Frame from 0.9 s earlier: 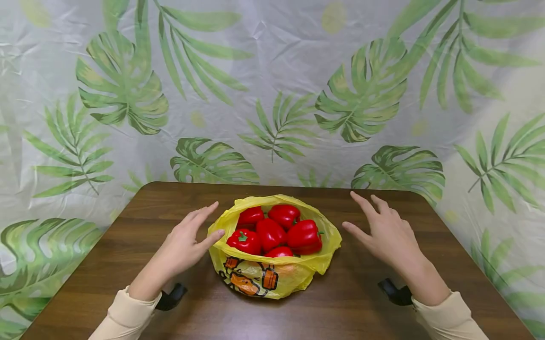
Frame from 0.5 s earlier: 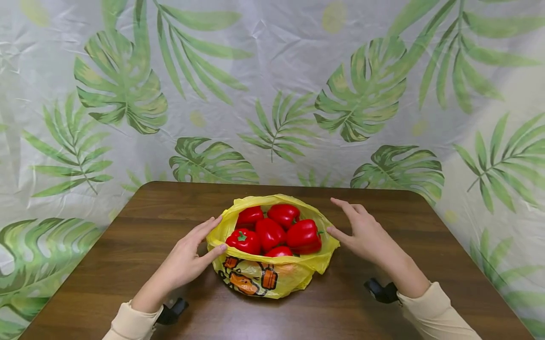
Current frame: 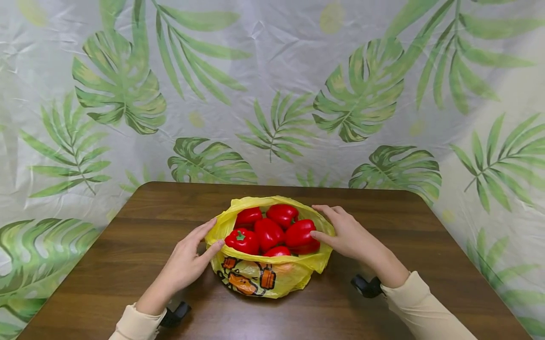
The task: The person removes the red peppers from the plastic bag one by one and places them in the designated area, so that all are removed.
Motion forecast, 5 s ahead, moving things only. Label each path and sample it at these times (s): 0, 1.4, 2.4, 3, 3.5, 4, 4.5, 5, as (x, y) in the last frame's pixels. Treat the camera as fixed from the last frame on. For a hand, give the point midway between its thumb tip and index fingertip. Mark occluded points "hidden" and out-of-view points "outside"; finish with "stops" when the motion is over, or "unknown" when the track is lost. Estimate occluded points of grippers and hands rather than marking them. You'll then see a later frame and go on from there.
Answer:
red bell pepper: (301, 234) (300, 235) (302, 234) (305, 232) (313, 223) (333, 210) (354, 206) (367, 210)
right hand: (315, 219) (306, 232) (307, 232) (313, 229) (322, 219) (342, 207) (364, 203) (377, 207)

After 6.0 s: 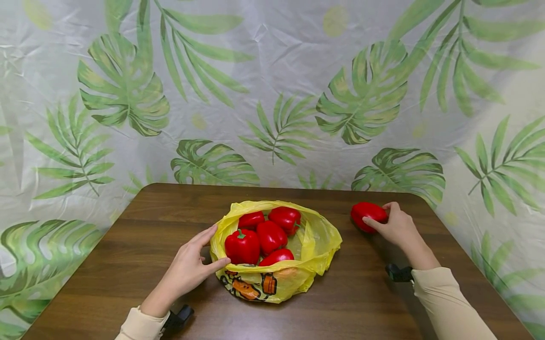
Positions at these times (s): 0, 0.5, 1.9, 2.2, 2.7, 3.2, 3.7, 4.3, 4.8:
right hand: (378, 213) (374, 213) (364, 197) (351, 198) (328, 206) (305, 216) (288, 225) (277, 228) (273, 231)

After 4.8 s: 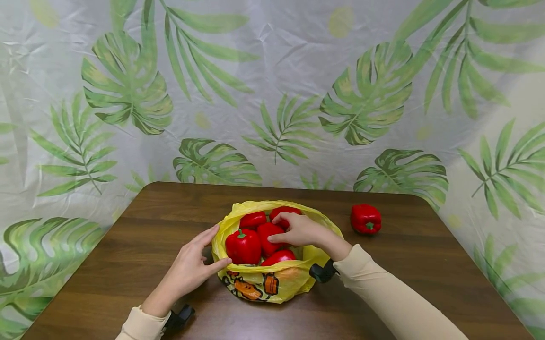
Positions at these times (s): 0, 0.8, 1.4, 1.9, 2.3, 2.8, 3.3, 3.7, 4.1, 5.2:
red bell pepper: (272, 238) (273, 238) (277, 232) (282, 227) (291, 221) (312, 210) (336, 203) (362, 200) (382, 200) (398, 207)
right hand: (275, 232) (276, 230) (279, 224) (285, 218) (295, 211) (314, 200) (341, 192) (368, 190) (388, 190) (405, 197)

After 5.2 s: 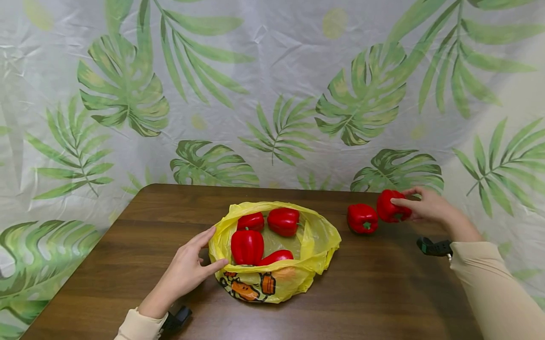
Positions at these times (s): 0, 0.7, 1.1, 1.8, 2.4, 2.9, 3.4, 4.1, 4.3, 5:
red bell pepper: (393, 206) (392, 215) (391, 219) (388, 220) stops
right hand: (400, 196) (397, 206) (396, 208) (392, 210) (394, 204) (369, 186) (327, 196) (297, 218) (294, 219) (284, 216)

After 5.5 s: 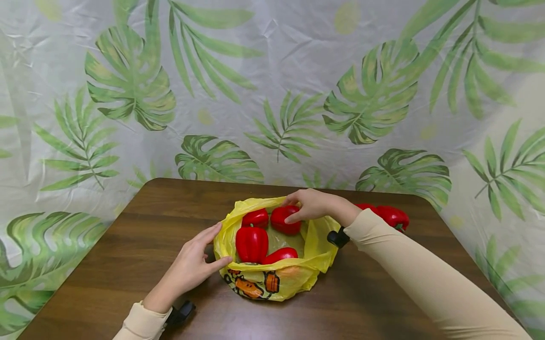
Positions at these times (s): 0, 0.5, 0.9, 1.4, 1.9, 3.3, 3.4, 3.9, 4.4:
red bell pepper: (286, 220) (284, 225) (283, 231) (282, 232) (281, 232) (286, 231) (287, 230) (295, 229) (307, 220)
right hand: (287, 214) (287, 219) (286, 222) (283, 223) (280, 224) (284, 224) (286, 223) (295, 221) (310, 209)

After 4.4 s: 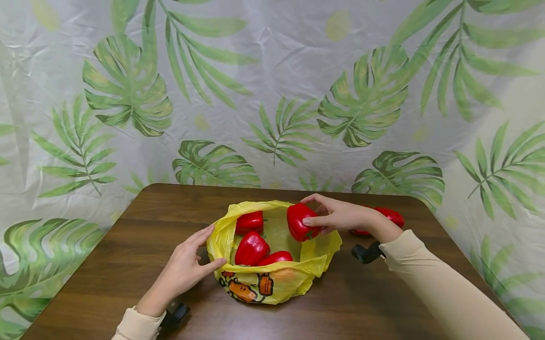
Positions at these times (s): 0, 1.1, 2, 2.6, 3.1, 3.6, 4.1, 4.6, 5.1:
red bell pepper: (303, 222) (371, 193) (414, 201) (422, 214) (422, 224) (417, 226) stops
right hand: (306, 211) (376, 185) (415, 192) (427, 204) (425, 217) (425, 218) (426, 219) (428, 208) (422, 188)

